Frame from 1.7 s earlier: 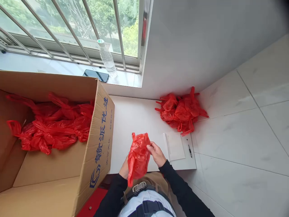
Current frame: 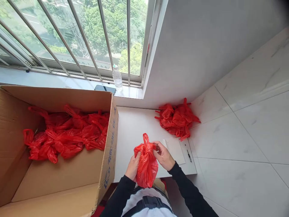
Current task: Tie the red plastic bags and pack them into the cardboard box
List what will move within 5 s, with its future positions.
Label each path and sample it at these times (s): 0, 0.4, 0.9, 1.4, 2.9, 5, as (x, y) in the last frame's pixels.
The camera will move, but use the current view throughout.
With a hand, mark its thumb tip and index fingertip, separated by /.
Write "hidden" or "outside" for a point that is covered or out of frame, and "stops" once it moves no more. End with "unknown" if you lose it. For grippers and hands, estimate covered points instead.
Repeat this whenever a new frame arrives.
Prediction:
knotted red plastic bag: (146, 163) (149, 168) (148, 168) (149, 167) (117, 161) (47, 170)
left hand: (142, 151)/(147, 152) (147, 157)/(149, 156) (144, 165)/(148, 161) (138, 170)/(140, 163) (91, 175)/(96, 166) outside/(130, 215)
right hand: (153, 149)/(150, 147) (153, 153)/(151, 149) (155, 151)/(155, 146) (161, 148)/(159, 149) (135, 155)/(133, 143) (179, 198)/(180, 200)

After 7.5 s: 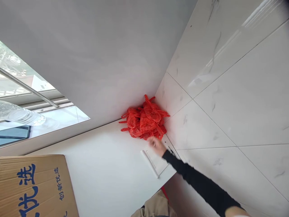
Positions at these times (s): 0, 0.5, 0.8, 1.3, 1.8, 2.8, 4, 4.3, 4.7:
knotted red plastic bag: (150, 119) (148, 119) (138, 135) outside outside (118, 216) outside outside outside
right hand: (145, 146)/(146, 144) (152, 110)/(153, 108) (142, 133)/(143, 133) (103, 215)/(104, 186) outside outside/(117, 213) outside outside outside

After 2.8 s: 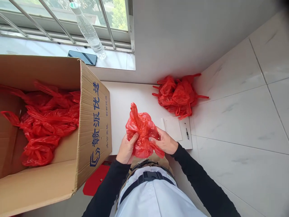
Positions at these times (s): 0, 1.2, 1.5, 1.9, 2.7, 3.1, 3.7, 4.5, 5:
knotted red plastic bag: (142, 134) (135, 145) (114, 151) (43, 159) hidden hidden hidden (0, 171) (0, 171)
knotted red plastic bag: (183, 96) (183, 96) (183, 96) (183, 96) (183, 96) (183, 96) (173, 95) (126, 145) (127, 155)
left hand: (140, 133)/(139, 129) (126, 154)/(126, 136) (100, 168)/(105, 145) outside/(7, 158) unknown
right hand: (148, 137)/(145, 129) (139, 153)/(139, 140) (116, 170)/(111, 156) (103, 170)/(103, 152) unknown

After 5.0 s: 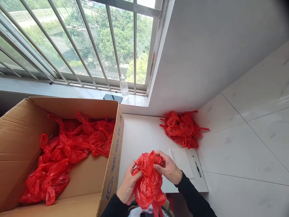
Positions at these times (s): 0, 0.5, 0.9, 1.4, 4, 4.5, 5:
knotted red plastic bag: (149, 180) (149, 171) (149, 168) (149, 165) hidden hidden hidden
left hand: (146, 169)/(144, 162) (144, 159)/(147, 156) (146, 161)/(145, 158) (145, 166)/(144, 160) unknown
right hand: (154, 165)/(152, 157) (154, 161)/(152, 147) (156, 161)/(156, 147) (158, 158)/(159, 146) (175, 131)/(176, 131) (193, 118)/(195, 119) (200, 123)/(196, 121)

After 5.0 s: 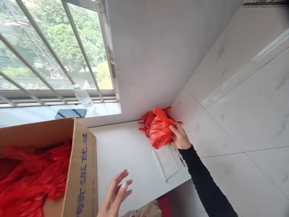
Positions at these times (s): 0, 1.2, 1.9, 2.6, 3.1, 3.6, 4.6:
knotted red plastic bag: (160, 131) (125, 209) (131, 199) (127, 195) (125, 199) (121, 198) (123, 190)
left hand: (121, 182)/(122, 170) (106, 214)/(116, 199) outside/(115, 198) outside/(113, 204) outside/(112, 209) outside/(106, 200) outside/(105, 207)
right hand: (170, 125)/(168, 124) (121, 194)/(114, 189) (122, 199)/(121, 189) (123, 194)/(123, 181) (120, 200)/(118, 182) outside/(113, 184) (120, 195)/(124, 172)

